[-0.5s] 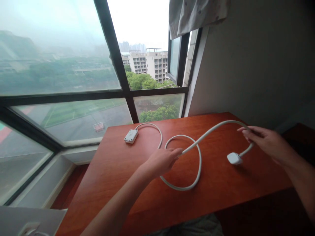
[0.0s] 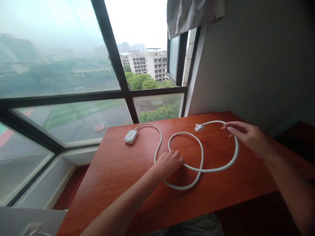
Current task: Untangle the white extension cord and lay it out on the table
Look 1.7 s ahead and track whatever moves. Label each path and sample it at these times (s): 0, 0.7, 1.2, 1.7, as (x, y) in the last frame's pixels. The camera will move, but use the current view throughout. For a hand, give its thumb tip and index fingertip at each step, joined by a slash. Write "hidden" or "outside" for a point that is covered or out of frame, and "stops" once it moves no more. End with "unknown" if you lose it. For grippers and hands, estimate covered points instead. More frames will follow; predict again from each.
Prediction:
left hand: (178, 162)/(179, 163) (162, 153)/(167, 152) (137, 136)/(135, 130) (132, 141)/(129, 134)
right hand: (230, 127)/(225, 124) (203, 135)/(201, 133) (208, 135)/(206, 134) (198, 139)/(197, 138)

